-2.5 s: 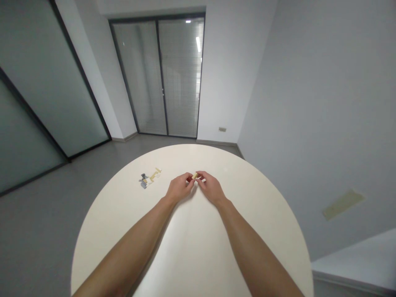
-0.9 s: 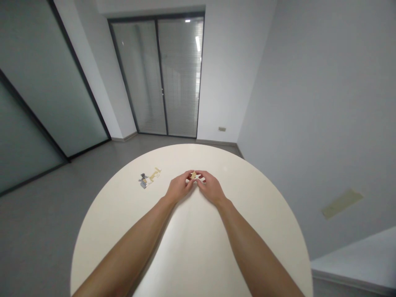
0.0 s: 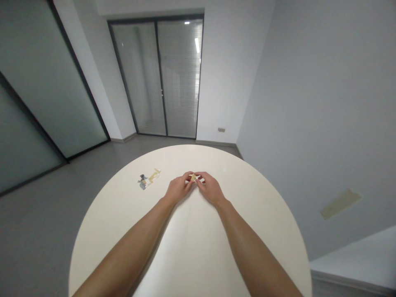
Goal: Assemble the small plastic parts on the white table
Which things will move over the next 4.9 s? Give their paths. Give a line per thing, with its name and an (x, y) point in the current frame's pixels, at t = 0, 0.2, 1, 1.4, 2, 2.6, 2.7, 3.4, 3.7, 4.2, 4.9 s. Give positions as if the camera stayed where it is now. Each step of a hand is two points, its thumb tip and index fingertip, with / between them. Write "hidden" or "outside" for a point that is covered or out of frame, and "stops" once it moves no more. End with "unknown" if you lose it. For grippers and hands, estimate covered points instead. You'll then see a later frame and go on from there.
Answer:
small tan plastic piece: (193, 178) (194, 177) (194, 178) (194, 178) (195, 179) (194, 178) (194, 178) (195, 178) (194, 179) (202, 178) (201, 179)
right hand: (198, 181)/(194, 175) (197, 180)/(194, 175) (197, 184)/(193, 175) (196, 182)/(194, 177) (197, 180)/(196, 179) (197, 179)/(196, 178) (197, 180)/(196, 178) (197, 181)/(194, 178) (199, 181)/(196, 177) (205, 180)/(201, 178) (206, 182)/(201, 179)

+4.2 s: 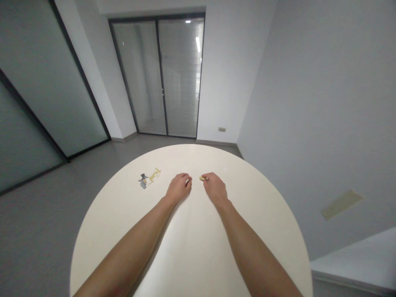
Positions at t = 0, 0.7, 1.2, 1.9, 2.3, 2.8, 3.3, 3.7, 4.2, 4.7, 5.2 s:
small tan plastic piece: (202, 178) (201, 179) (201, 179) (208, 173) (212, 168) stops
left hand: (190, 182)/(193, 180) (190, 182)/(192, 181) (190, 182)/(192, 181) (190, 182)/(192, 181) (190, 182)/(192, 180) (190, 182)/(192, 181) (190, 182)/(192, 181) (182, 180)/(177, 176) (189, 180)/(184, 175) (192, 184)/(200, 177) (195, 185)/(198, 180)
right hand: (206, 180)/(202, 178) (206, 182)/(202, 179) (204, 181)/(201, 180) (206, 179)/(208, 174) (205, 178)/(213, 168) (206, 177)/(213, 167) (207, 182)/(209, 176) (207, 182)/(209, 176) (207, 182)/(209, 176) (207, 182)/(209, 176) (200, 186)/(200, 181)

